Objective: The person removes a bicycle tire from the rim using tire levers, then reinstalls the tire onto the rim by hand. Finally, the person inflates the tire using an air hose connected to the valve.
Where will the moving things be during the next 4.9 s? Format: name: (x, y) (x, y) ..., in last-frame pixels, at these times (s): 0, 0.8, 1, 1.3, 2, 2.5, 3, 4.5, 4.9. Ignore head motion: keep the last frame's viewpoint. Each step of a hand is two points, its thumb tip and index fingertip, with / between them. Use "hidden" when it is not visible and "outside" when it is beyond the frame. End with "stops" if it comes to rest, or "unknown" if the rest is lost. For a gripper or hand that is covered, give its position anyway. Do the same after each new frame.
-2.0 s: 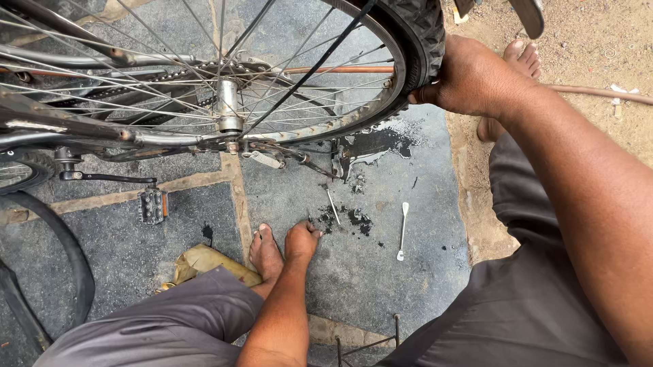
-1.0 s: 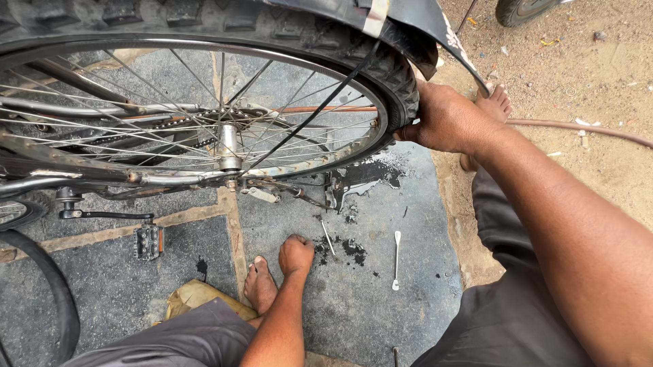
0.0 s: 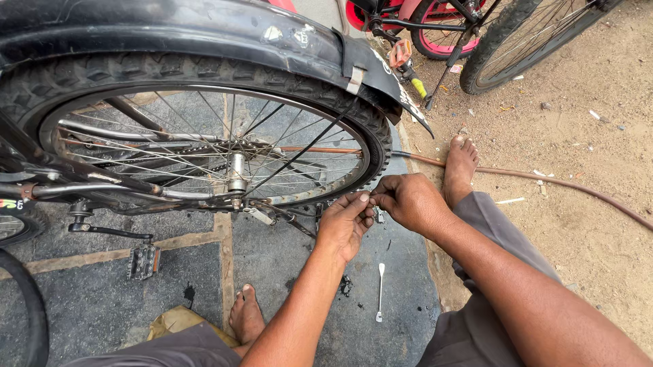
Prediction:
small metal valve nut: (370, 201) (347, 172) (349, 171) (348, 168) (355, 166) (346, 180) (348, 180) hidden (351, 162)
left hand: (365, 198)/(364, 198) (342, 165)/(343, 167) (341, 165)/(343, 167) (340, 162)/(342, 165) (349, 158)/(350, 161) (345, 176)/(349, 166) (338, 178)/(351, 175) (352, 150)/(356, 156) (355, 161)/(353, 156)
right hand: (374, 200)/(378, 197) (390, 178)/(394, 147) (392, 176)/(393, 143) (392, 174)/(394, 139) stops

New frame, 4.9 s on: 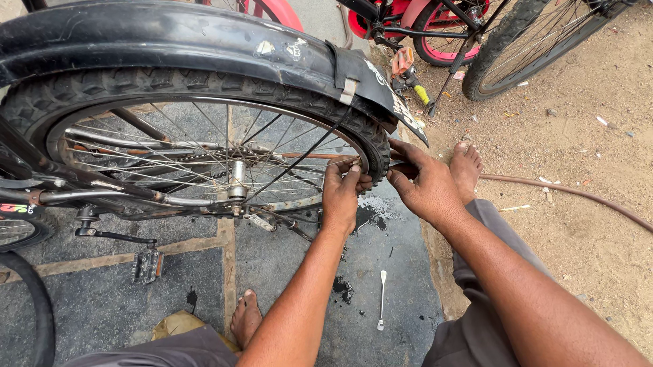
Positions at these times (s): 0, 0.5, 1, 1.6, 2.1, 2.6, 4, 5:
flat silver tire lever: (382, 300) (382, 300) (382, 300) (382, 300) (382, 300) (382, 300) (369, 281) (135, 259)
thin metal tire lever: hidden hidden hidden hidden hidden (319, 272) (319, 272) (130, 265)
left hand: (356, 168)/(355, 163) (356, 161)/(363, 167) (356, 163)/(362, 161) (349, 166)/(352, 162) (363, 187)/(356, 165) (351, 166)/(355, 162) (358, 297)/(361, 282) (143, 277)/(146, 276)
right hand: (392, 178)/(394, 143) (391, 177)/(393, 142) (392, 176)/(394, 142) (392, 177)/(394, 143) (394, 177)/(394, 141) (390, 181)/(393, 145) (388, 175)/(391, 147) (377, 163)/(394, 144)

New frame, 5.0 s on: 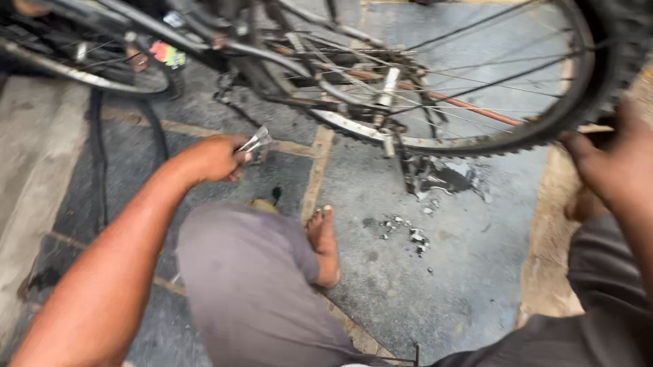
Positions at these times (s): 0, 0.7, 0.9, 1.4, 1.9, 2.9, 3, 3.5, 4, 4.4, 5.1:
flat silver tire lever: (255, 141) (321, 222) hidden hidden hidden hidden hidden hidden hidden hidden hidden
thin metal tire lever: (252, 145) (317, 224) hidden hidden hidden hidden hidden hidden hidden hidden hidden
brown air hose with brass nozzle: (480, 110) (480, 110) (480, 110) (480, 110) outside (473, 254) (479, 255) (515, 270) (517, 218) (469, 244) (527, 225)
left hand: (250, 161)/(250, 161) (323, 221)/(325, 212) (278, 243)/(279, 231) (312, 209)/(312, 199) (355, 217)/(354, 206) (522, 230)/(491, 242) (535, 234)/(498, 244) (562, 272)/(542, 269) (528, 211)/(532, 211) (498, 150)/(501, 171) (523, 135)/(539, 160)
right hand: (552, 138)/(587, 122) (583, 164)/(599, 139) (636, 202)/(650, 174) (523, 351)/(529, 352) (549, 313)/(563, 323) outside outside (579, 270)/(563, 233) (514, 205)/(540, 196) (604, 138)/(603, 144) (587, 62)/(541, 75)

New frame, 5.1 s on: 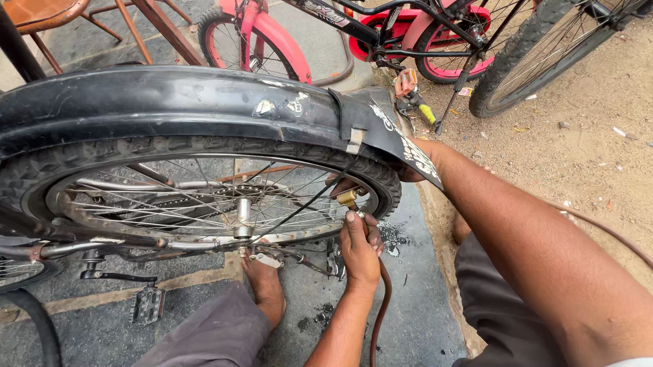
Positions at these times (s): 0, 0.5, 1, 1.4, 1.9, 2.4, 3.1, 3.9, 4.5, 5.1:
brown air hose with brass nozzle: (386, 285) (387, 284) (385, 281) (386, 282) (382, 279) (374, 279) (376, 277) (377, 278) (372, 276) (372, 280)
left hand: (348, 212)/(373, 224) (350, 209)/(373, 221) (348, 207)/(371, 220) (359, 206)/(378, 222) (358, 205)/(376, 221) (356, 205)/(368, 201) (363, 202)/(372, 212) (363, 201)/(371, 211) (356, 201)/(366, 210) (363, 205)/(371, 214)
right hand: (361, 146)/(343, 160) (365, 155)/(346, 159) (360, 140)/(342, 154) (357, 140)/(336, 160) (354, 148)/(331, 166) (358, 152)/(338, 166) (356, 142)/(335, 152) (362, 155)/(343, 160) (366, 155)/(347, 157) (368, 157)/(349, 155)

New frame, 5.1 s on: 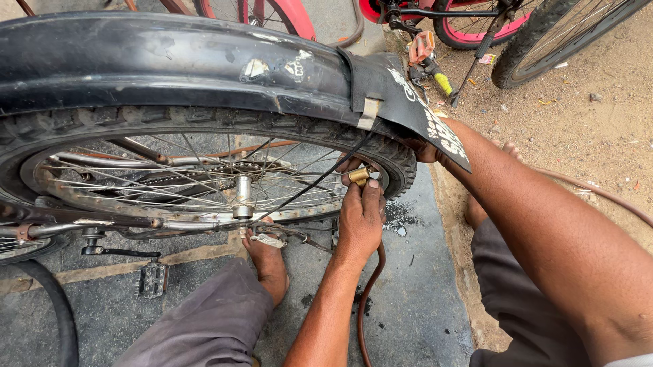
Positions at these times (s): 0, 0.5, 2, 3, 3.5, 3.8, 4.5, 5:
left hand: (374, 184)/(382, 194) (375, 184)/(383, 195) (375, 178)/(381, 183) (377, 174)/(382, 179) (368, 174)/(379, 183) (366, 173)/(375, 185) (376, 174)/(383, 187) (376, 174)/(384, 185)
right hand: (381, 133)/(360, 131) (391, 135)/(375, 125) (386, 164)/(412, 129) (392, 162)/(414, 128) (393, 159)/(417, 126) (393, 164)/(416, 129) (395, 162)/(422, 130) (390, 163)/(417, 132)

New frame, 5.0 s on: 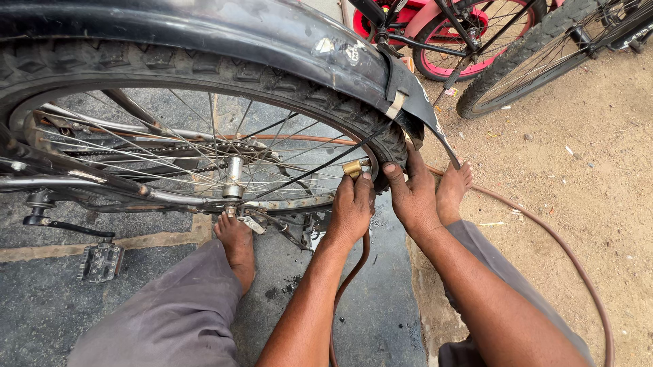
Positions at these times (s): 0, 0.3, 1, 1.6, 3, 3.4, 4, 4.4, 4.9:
brown air hose with brass nozzle: (364, 255) (364, 252) (365, 249) (368, 249) (354, 248) stops
right hand: (384, 164)/(406, 141) (387, 164)/(407, 141) (379, 117)/(370, 106) (380, 122)/(372, 111) (382, 124)/(375, 114) (392, 135)/(387, 120) (390, 167)/(416, 138) (388, 164)/(412, 139) (384, 165)/(412, 139)

